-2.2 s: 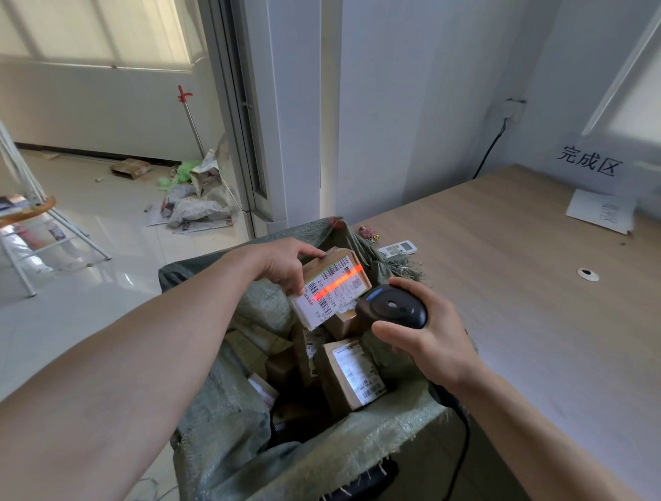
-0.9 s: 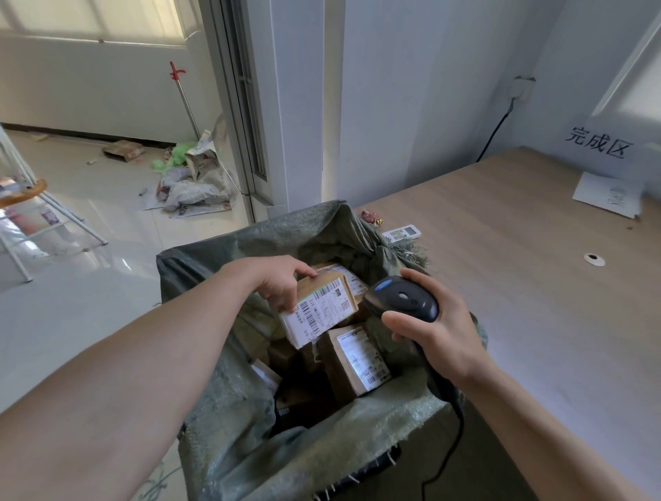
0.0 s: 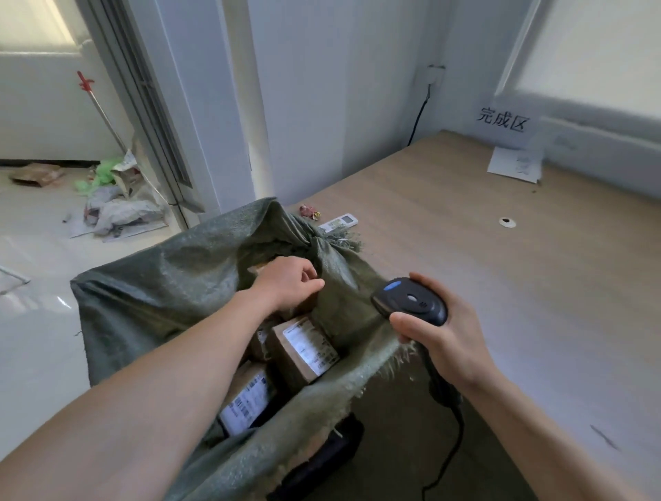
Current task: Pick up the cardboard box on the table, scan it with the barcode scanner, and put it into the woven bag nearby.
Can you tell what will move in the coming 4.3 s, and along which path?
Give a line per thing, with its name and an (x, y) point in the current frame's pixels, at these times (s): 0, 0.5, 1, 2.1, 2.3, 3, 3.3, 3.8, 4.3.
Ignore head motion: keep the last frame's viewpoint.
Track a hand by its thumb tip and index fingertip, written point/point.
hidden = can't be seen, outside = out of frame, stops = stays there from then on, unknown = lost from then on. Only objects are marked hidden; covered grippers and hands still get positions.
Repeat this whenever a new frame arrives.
black barcode scanner: (413, 305) outside outside outside outside outside outside outside outside
left hand: (324, 280)/(316, 281) (603, 325)/(569, 315) outside outside outside outside outside outside outside/(627, 257)
right hand: (393, 320)/(405, 275) outside outside outside outside outside outside outside outside

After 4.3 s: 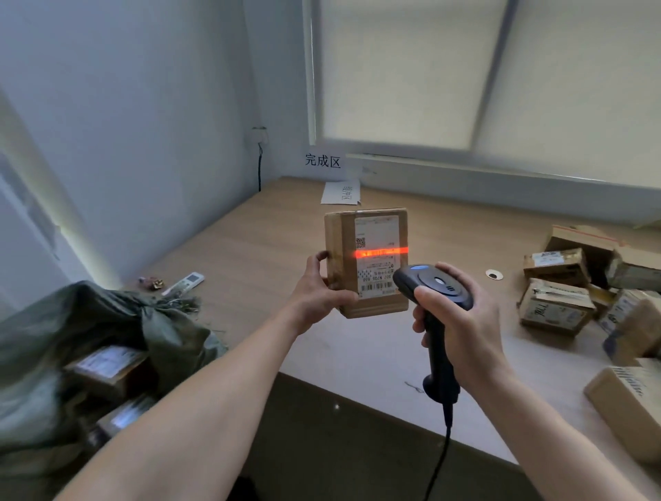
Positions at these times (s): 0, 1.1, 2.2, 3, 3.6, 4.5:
black barcode scanner: (434, 294) (262, 287) (128, 335) (21, 368) (51, 362) (266, 312)
cardboard box with QR code label: (368, 262) (232, 262) (46, 370) (18, 476) (24, 471) (24, 471)
left hand: (356, 297)/(333, 253) (217, 305)/(189, 264) (33, 408)/outside outside outside (183, 342)/(160, 323)
right hand: (417, 292)/(427, 263) (239, 292)/(255, 260) (103, 345)/(115, 305) outside/(15, 346) (22, 372)/(51, 338) (248, 321)/(258, 282)

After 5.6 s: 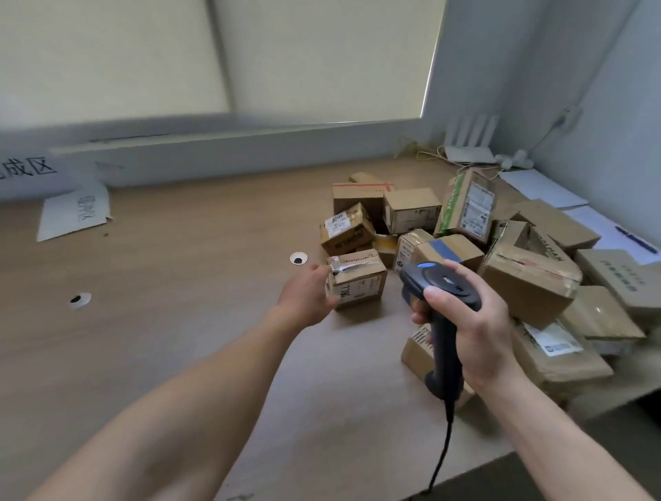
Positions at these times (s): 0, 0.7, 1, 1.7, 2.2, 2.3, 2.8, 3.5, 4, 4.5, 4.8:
black barcode scanner: (441, 293) (422, 274) (405, 273) (397, 320) (372, 469) outside outside hidden hidden hidden hidden
cardboard box marked 7786: (356, 277) (361, 272) (346, 272) (287, 289) (220, 361) (197, 378) outside hidden hidden hidden hidden
left hand: (336, 294)/(328, 269) (347, 283)/(352, 265) (334, 289)/(332, 267) (278, 322)/(242, 274) (218, 403)/(158, 338) (198, 418)/(133, 352) outside unknown
right hand: (428, 290)/(439, 260) (403, 270)/(426, 254) (393, 270)/(408, 252) (376, 327)/(381, 276) outside/(343, 392) outside/(316, 426) unknown

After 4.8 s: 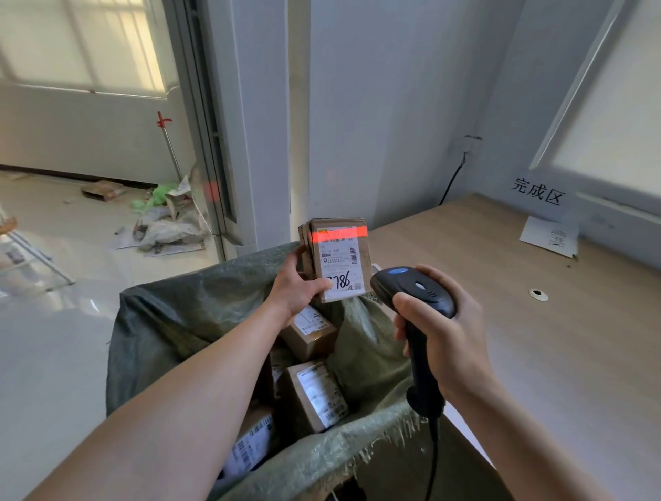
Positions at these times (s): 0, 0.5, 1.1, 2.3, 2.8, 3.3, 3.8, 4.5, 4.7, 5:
black barcode scanner: (415, 297) (404, 292) (398, 290) (333, 330) (397, 342) outside hidden hidden hidden hidden
cardboard box marked 7786: (337, 259) (324, 253) (324, 252) (255, 435) (268, 438) stops
left hand: (335, 282)/(315, 250) (323, 276)/(301, 246) (318, 278)/(298, 241) (235, 421)/(253, 421) (306, 364)/(298, 363) (597, 418)/(570, 384) outside outside outside outside
right hand: (395, 298)/(406, 265) (383, 299)/(394, 264) (379, 297)/(389, 264) (321, 331)/(327, 304) (383, 343)/(390, 314) outside unknown

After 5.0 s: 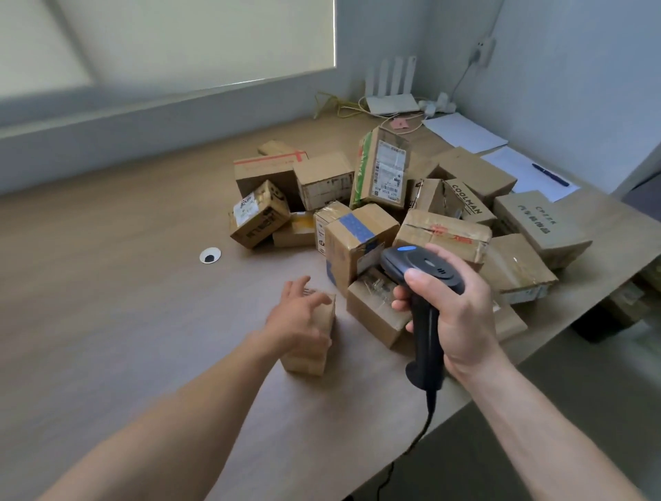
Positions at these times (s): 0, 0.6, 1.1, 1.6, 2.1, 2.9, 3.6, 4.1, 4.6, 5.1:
black barcode scanner: (423, 278) (404, 310) outside hidden hidden hidden hidden hidden hidden hidden
cardboard box marked 5082: (310, 334) (295, 344) (212, 362) outside outside hidden hidden hidden hidden hidden
left hand: (325, 342)/(328, 306) (289, 368)/(277, 330) (211, 462)/(146, 394) outside unknown
right hand: (409, 271)/(415, 243) (387, 310)/(385, 272) outside/(358, 434) unknown

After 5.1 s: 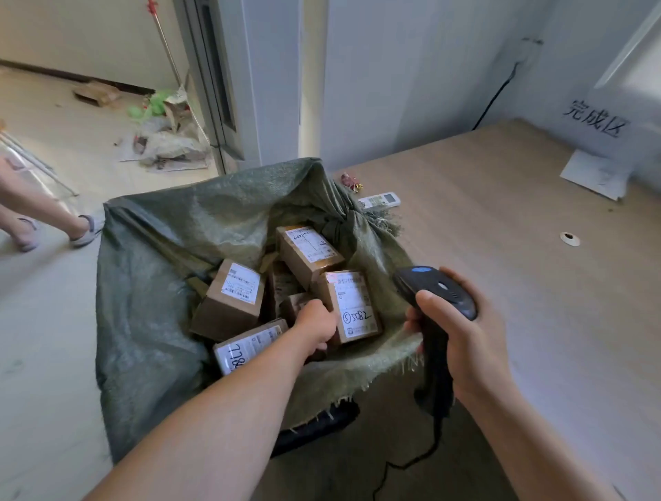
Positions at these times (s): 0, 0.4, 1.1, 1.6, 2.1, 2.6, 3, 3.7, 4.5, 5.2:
black barcode scanner: (436, 300) (444, 309) (464, 307) (489, 310) (580, 355) outside hidden hidden hidden hidden
cardboard box marked 5082: (346, 306) (351, 303) (374, 298) (378, 300) (390, 309) (390, 309) hidden hidden hidden hidden
left hand: (335, 309)/(324, 307) (344, 302)/(320, 289) (349, 275)/(350, 293) (359, 281)/(355, 279) (377, 270)/(380, 286) outside/(655, 348) outside outside unknown
right hand: (417, 296)/(428, 266) (427, 306)/(438, 277) (450, 305)/(461, 276) (473, 307)/(487, 278) (565, 353)/(577, 310) outside unknown

